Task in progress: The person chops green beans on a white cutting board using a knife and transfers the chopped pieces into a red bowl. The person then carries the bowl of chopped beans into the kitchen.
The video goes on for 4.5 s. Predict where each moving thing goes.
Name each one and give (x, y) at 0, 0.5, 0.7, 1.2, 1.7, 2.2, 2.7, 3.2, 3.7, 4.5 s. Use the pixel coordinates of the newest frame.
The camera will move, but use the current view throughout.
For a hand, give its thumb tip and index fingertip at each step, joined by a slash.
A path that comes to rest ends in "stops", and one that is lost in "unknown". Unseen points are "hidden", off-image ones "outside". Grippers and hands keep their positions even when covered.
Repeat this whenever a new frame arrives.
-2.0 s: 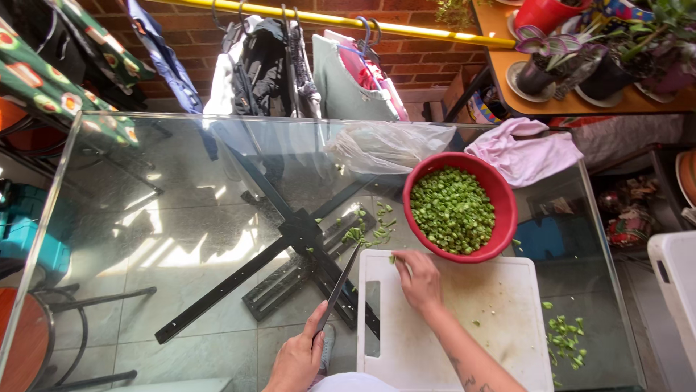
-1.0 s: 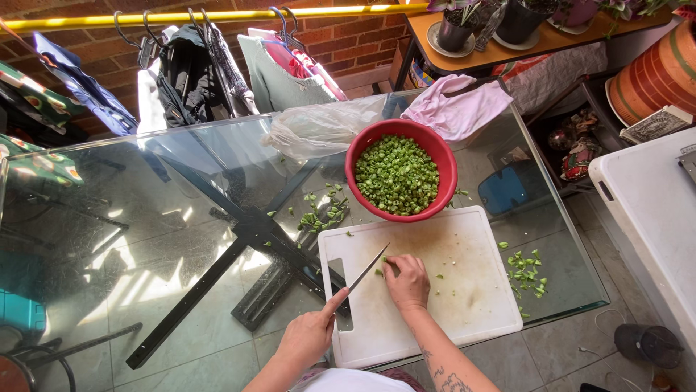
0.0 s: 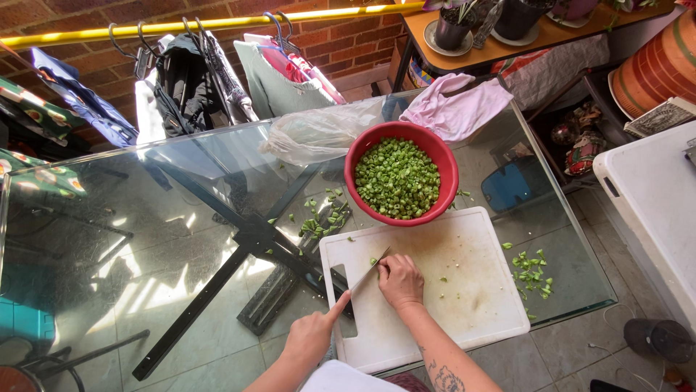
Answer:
kitchen knife: (360, 281) (351, 286) (345, 282) (338, 277) (336, 280) (310, 273) (297, 273) (338, 277) (356, 281) (352, 287)
small green bean piece: hidden hidden hidden hidden hidden hidden (319, 209) (367, 258) (372, 259) (363, 270)
left hand: (321, 328)/(347, 289) (315, 340)/(331, 303) (316, 334)/(326, 299) (318, 330)/(322, 296) (315, 332)/(318, 298) (301, 326)/(296, 294) (292, 329)/(283, 297) (318, 329)/(321, 294) (322, 335)/(344, 295) (309, 344)/(334, 304)
right hand: (381, 265)/(383, 264) (452, 205)/(454, 201) (439, 225)/(440, 221) (394, 212)/(394, 197) (414, 248)/(415, 245) (391, 251)/(391, 246) (328, 220)/(325, 216) (369, 263)/(374, 260) (377, 264)/(380, 265) (456, 203)/(458, 199)

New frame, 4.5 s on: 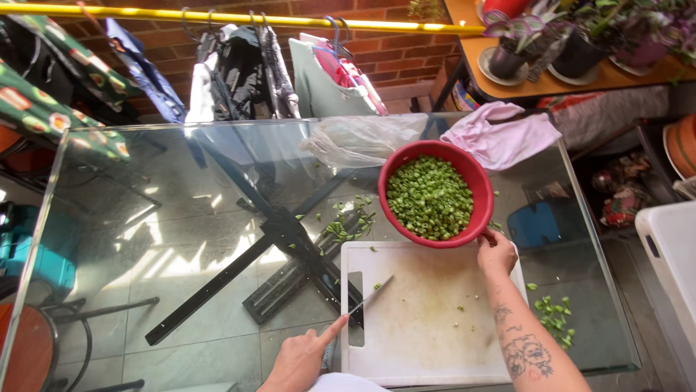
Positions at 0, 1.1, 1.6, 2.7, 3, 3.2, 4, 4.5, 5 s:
kitchen knife: (363, 302) (295, 273) (268, 279) (353, 288) (361, 281) (360, 283) (321, 291) (327, 299) (299, 259)
small green bean piece: hidden hidden (299, 212) (371, 267) (374, 266) (373, 266) (358, 247) hidden hidden
left hand: (313, 351)/(343, 316) (279, 335)/(276, 301) (264, 334)/(256, 304) (317, 338)/(337, 299) (326, 326)/(349, 290) (323, 331)/(347, 292) (301, 342)/(303, 309) (305, 338)/(309, 317) (283, 303)/(281, 285)
right hand: (482, 235)/(484, 231) (362, 223)/(359, 216) (310, 224)/(305, 215) (376, 271)/(378, 270) (379, 270)/(380, 268) (379, 270)/(381, 269) (367, 248)/(364, 236) (354, 205)/(346, 189) (353, 202)/(350, 196)

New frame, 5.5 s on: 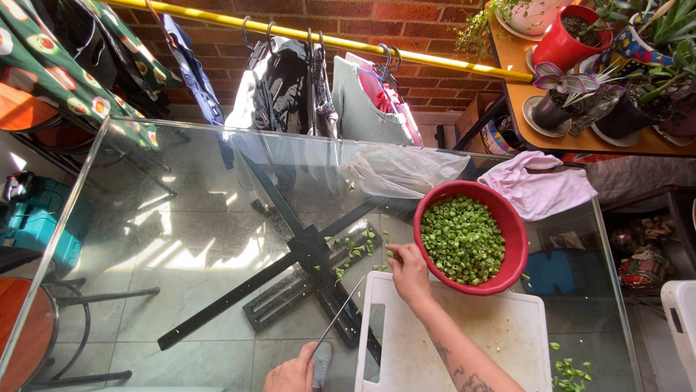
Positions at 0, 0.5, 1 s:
kitchen knife: (337, 314) (337, 314) (294, 281)
left hand: (312, 362)/(313, 340) (311, 357)/(312, 339) (284, 335)/(279, 311)
right hand: (390, 260)/(388, 248) (389, 272)/(394, 253) (459, 286)/(452, 290)

